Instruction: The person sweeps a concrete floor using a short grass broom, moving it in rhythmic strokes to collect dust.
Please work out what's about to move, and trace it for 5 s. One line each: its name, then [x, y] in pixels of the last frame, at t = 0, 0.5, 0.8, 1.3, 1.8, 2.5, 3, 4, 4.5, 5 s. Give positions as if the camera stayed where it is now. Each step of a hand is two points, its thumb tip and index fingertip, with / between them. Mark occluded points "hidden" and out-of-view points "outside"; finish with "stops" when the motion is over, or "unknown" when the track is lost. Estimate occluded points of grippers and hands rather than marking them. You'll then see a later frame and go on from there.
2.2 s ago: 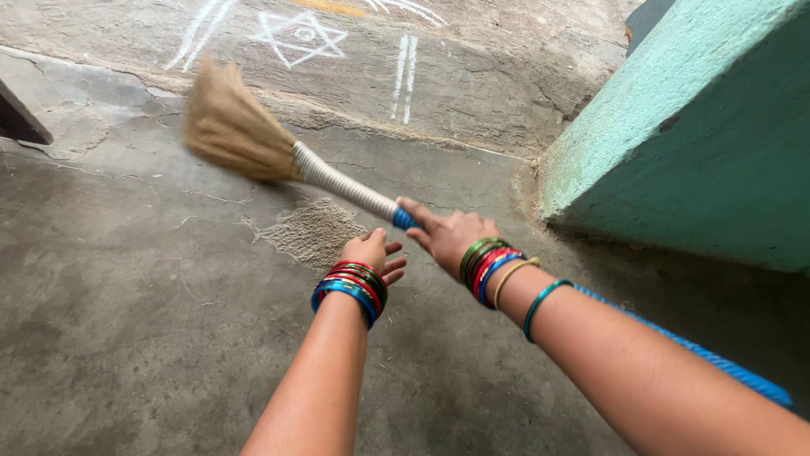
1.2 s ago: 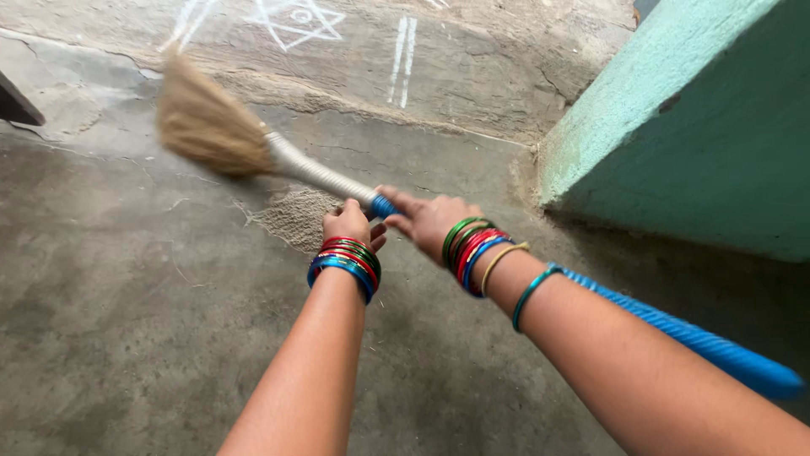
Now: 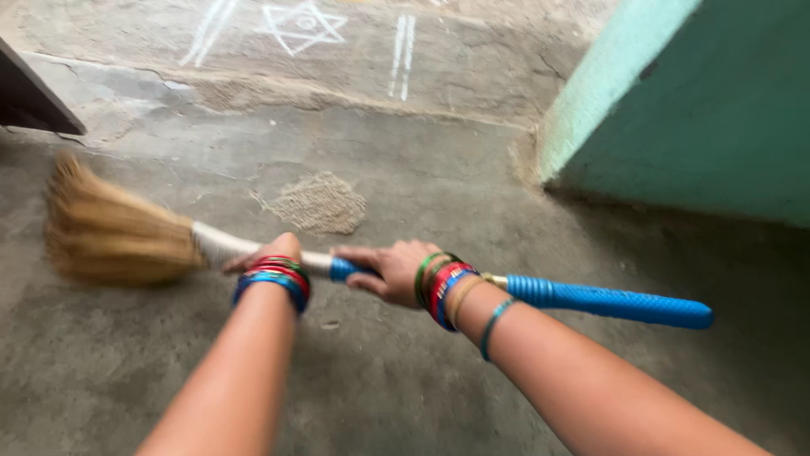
grass broom with blue handle: [347, 269] [330, 232] [311, 285] [369, 247] [324, 301] [327, 281] [376, 256] [363, 240] [466, 205] [471, 243]
left hand: [288, 234]/[233, 270] [265, 208]/[282, 215] [254, 255]/[265, 258] [309, 242]/[309, 243] [299, 281]/[271, 290] [307, 253]/[259, 268] [341, 212]/[307, 230] [333, 217]/[341, 227] [394, 231]/[392, 231] [409, 247]/[405, 245]
right hand: [346, 279]/[333, 243] [332, 257]/[329, 212] [315, 315]/[301, 268] [363, 264]/[362, 225] [322, 333]/[300, 286] [325, 313]/[323, 261] [381, 284]/[368, 224] [372, 261]/[365, 218] [462, 223]/[457, 180] [468, 262]/[454, 220]

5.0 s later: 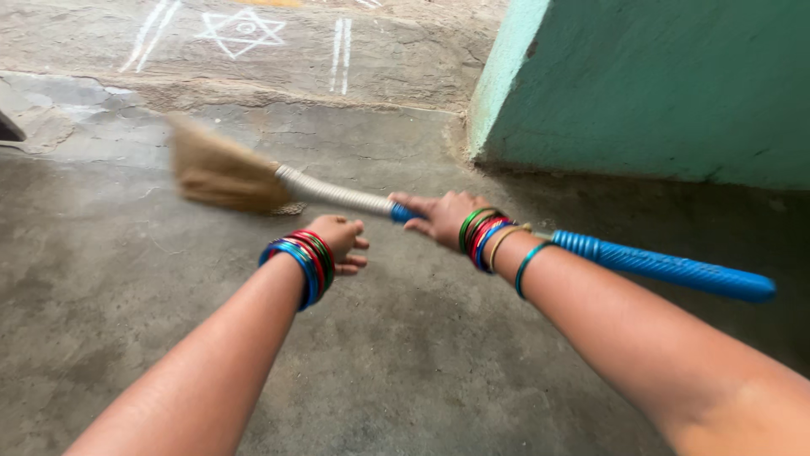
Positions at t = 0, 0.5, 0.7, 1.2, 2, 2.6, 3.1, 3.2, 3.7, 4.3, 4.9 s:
grass broom with blue handle: [408, 213] [370, 185] [342, 173] [339, 181] [291, 209] [329, 202] [349, 188] [350, 198] [278, 188] [364, 192] [300, 201]
left hand: [360, 223]/[359, 225] [349, 182]/[359, 196] [320, 167]/[343, 185] [315, 190]/[322, 208] [270, 220]/[279, 253] [301, 239]/[307, 247] [311, 217]/[327, 211] [313, 222]/[330, 216] [275, 214]/[289, 210] [334, 215]/[348, 213] [280, 237]/[291, 238]
right hand: [405, 228]/[393, 196] [365, 190]/[374, 178] [338, 178]/[347, 164] [323, 187]/[341, 169] [270, 215]/[292, 202] [308, 211]/[360, 183] [328, 194]/[380, 160] [330, 203]/[383, 174] [259, 196]/[300, 161] [346, 193]/[399, 169] [282, 213]/[323, 170]

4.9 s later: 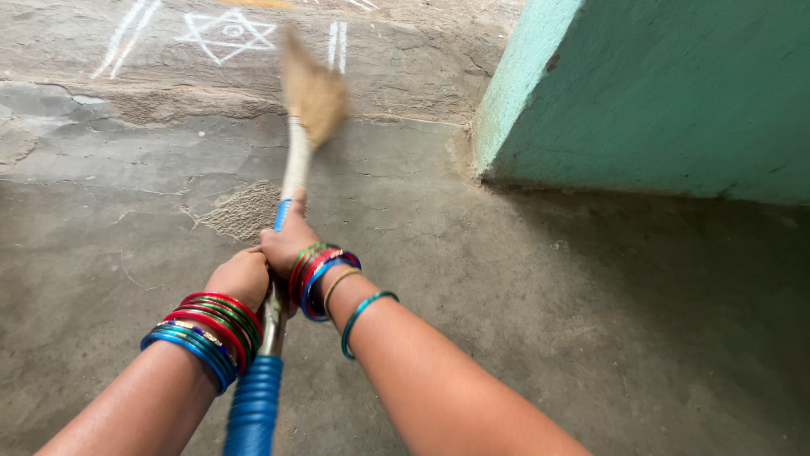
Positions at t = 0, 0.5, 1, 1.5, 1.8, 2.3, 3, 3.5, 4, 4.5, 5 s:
grass broom with blue handle: [286, 218] [332, 175] [319, 216] [322, 166] [394, 203] [265, 175] [268, 191] [328, 198] [268, 183] [250, 231] [293, 192]
left hand: [265, 259]/[277, 258] [301, 220]/[305, 222] [292, 265]/[295, 274] [302, 205]/[317, 213] [373, 236]/[380, 226] [258, 215]/[262, 193] [266, 225]/[269, 204] [312, 231]/[324, 212] [241, 209]/[258, 214] [226, 228]/[246, 235] [267, 217]/[272, 214]
right hand: [266, 233]/[311, 184] [313, 190]/[366, 144] [301, 234]/[338, 187] [306, 180]/[340, 136] [376, 213]/[416, 179] [252, 183]/[280, 142] [257, 197]/[278, 166] [312, 207]/[351, 174] [250, 196]/[273, 153] [234, 237]/[231, 210] [288, 196]/[279, 165]

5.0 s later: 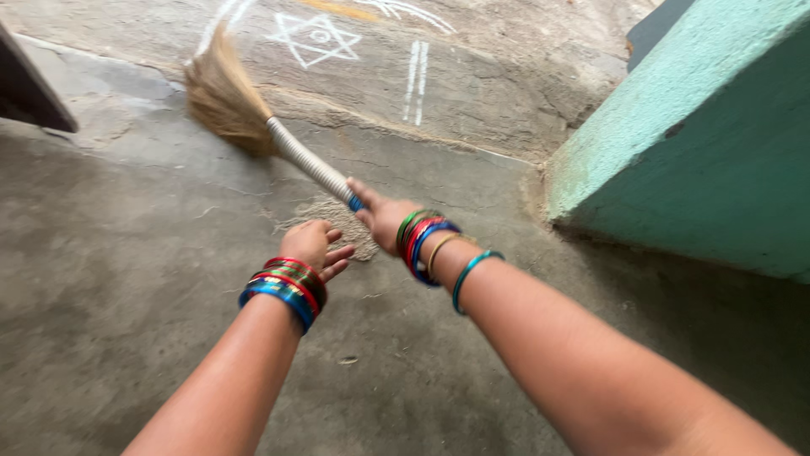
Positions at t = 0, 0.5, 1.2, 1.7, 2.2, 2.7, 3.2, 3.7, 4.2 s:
grass broom with blue handle: [361, 206] [316, 237] [337, 250] [349, 220] [316, 243] [298, 234] [300, 225] [321, 227] [351, 183]
left hand: [324, 227]/[326, 222] [295, 213]/[298, 242] [310, 219]/[276, 244] [306, 205]/[258, 219] [292, 221]/[247, 234] [256, 227]/[227, 224] [259, 213]/[277, 219] [270, 214]/[283, 220] [307, 215]/[315, 210]
right hand: [357, 211]/[348, 175] [318, 252]/[305, 214] [325, 264]/[323, 225] [336, 233]/[349, 203] [301, 254]/[317, 245] [283, 241]/[294, 240] [285, 237]/[301, 220] [311, 235]/[324, 218] [340, 190]/[334, 152]

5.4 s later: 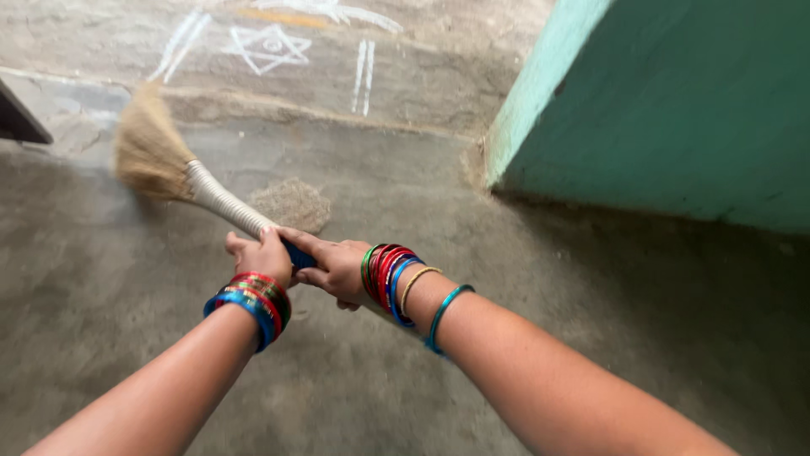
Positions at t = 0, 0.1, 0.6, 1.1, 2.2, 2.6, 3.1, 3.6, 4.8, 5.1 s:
grass broom with blue handle: [299, 255] [301, 274] [351, 262] [333, 265] [348, 252] [319, 265] [330, 302] [382, 220] [371, 244] [293, 300]
left hand: [264, 234]/[225, 243] [268, 249]/[219, 260] [322, 262]/[277, 258] [304, 241]/[233, 255] [328, 259]/[292, 257] [270, 242]/[242, 256] [293, 291]/[237, 296] [299, 275]/[271, 264] [278, 255]/[219, 266] [265, 274]/[180, 292]
right hand: [295, 281]/[279, 222] [298, 306]/[279, 243] [356, 283]/[344, 238] [337, 292]/[328, 241] [343, 267]/[345, 230] [316, 281]/[316, 239] [333, 327]/[315, 286] [378, 241]/[377, 202] [366, 257]/[369, 218] [298, 322]/[285, 279]

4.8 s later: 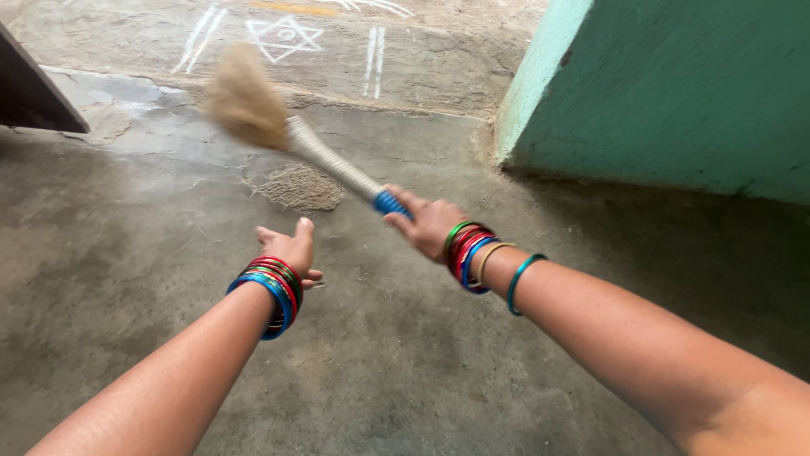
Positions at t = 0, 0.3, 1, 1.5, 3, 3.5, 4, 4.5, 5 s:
grass broom with blue handle: [394, 206] [321, 259] [372, 213] [315, 277] [311, 260] [367, 203] [335, 249] [357, 209] [273, 271]
left hand: [306, 218]/[253, 229] [295, 237]/[219, 252] [310, 211]/[256, 220] [280, 252]/[275, 264] [279, 252]/[256, 251] [296, 205]/[274, 220] [292, 242]/[279, 242] [313, 201]/[285, 221] [234, 239]/[188, 274]
right hand: [389, 217]/[392, 183] [327, 274]/[314, 237] [370, 229]/[373, 196] [318, 287]/[306, 250] [318, 275]/[294, 237] [364, 220]/[350, 174] [336, 265]/[307, 239] [344, 220]/[331, 182] [264, 287]/[242, 251]

